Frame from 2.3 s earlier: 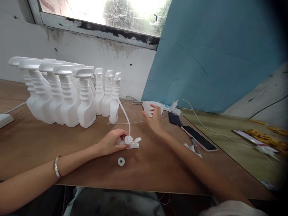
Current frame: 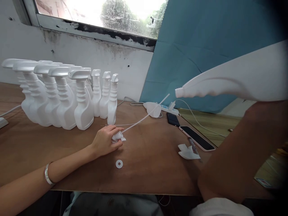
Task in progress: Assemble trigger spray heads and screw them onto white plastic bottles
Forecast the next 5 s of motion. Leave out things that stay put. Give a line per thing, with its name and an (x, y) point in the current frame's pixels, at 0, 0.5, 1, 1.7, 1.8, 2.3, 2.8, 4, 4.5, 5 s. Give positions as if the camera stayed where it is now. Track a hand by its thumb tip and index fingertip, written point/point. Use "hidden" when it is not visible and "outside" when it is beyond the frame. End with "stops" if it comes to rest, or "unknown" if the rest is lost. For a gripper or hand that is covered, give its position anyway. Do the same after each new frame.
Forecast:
white trigger spray head with dip tube: (118, 137) (119, 134) (113, 132) (105, 125) (105, 125) (107, 126) (110, 126) (115, 130) (117, 131) (158, 91)
white plastic bottle: hidden (210, 81) (150, 117) (142, 118) (141, 116) (144, 116) (144, 121) (142, 128) (151, 134) (147, 121)
left hand: (120, 140)/(124, 130) (122, 138)/(123, 124) (120, 127)/(118, 126) (113, 119)/(113, 122) (113, 119)/(113, 122) (114, 120)/(115, 123) (120, 130)/(117, 126) (116, 133)/(124, 133) (120, 139)/(130, 139) (119, 138)/(121, 131)

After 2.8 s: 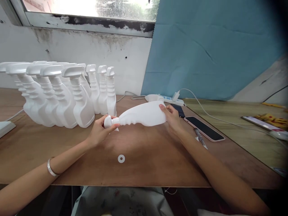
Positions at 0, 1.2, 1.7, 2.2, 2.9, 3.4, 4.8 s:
white trigger spray head with dip tube: (109, 122) (114, 126) (116, 127) (157, 81) (152, 81) (153, 58) (93, 74)
white plastic bottle: (144, 115) (143, 122) (151, 128) (147, 115) (144, 116) (131, 108) (97, 109)
left hand: (119, 125)/(116, 122) (115, 129)/(123, 128) (119, 135)/(129, 134) (119, 134)/(121, 126) (113, 129)/(109, 126) (119, 134)/(117, 135) (119, 134)/(121, 134)
right hand: (161, 105)/(164, 112) (152, 112)/(150, 115) (126, 135)/(119, 121) (144, 94)/(146, 93) (139, 96)/(141, 93) (127, 84)/(132, 79) (88, 104)/(101, 85)

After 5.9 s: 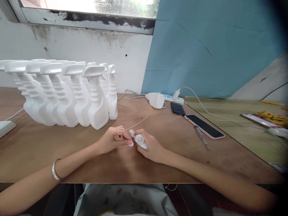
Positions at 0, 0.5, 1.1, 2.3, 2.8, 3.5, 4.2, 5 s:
white trigger spray head: (140, 140) (130, 143) stops
thin white dip tube: (136, 124) (136, 124) (136, 124) (136, 124) (136, 124) (133, 122) (188, 106) (175, 76)
right hand: (140, 146)/(135, 137) (126, 150)/(127, 139) (126, 147)/(131, 135) (134, 143)/(133, 131) (173, 110)/(183, 109) (149, 120)/(148, 121) (184, 114)/(192, 109) (170, 102)/(170, 104)

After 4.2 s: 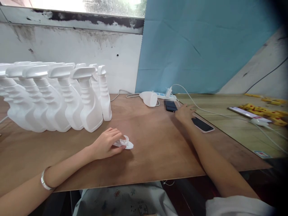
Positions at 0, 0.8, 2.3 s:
thin white dip tube: (179, 103) (160, 76) (126, 99)
right hand: (177, 111)/(184, 106) (162, 100)/(162, 102) (125, 130)/(128, 131)

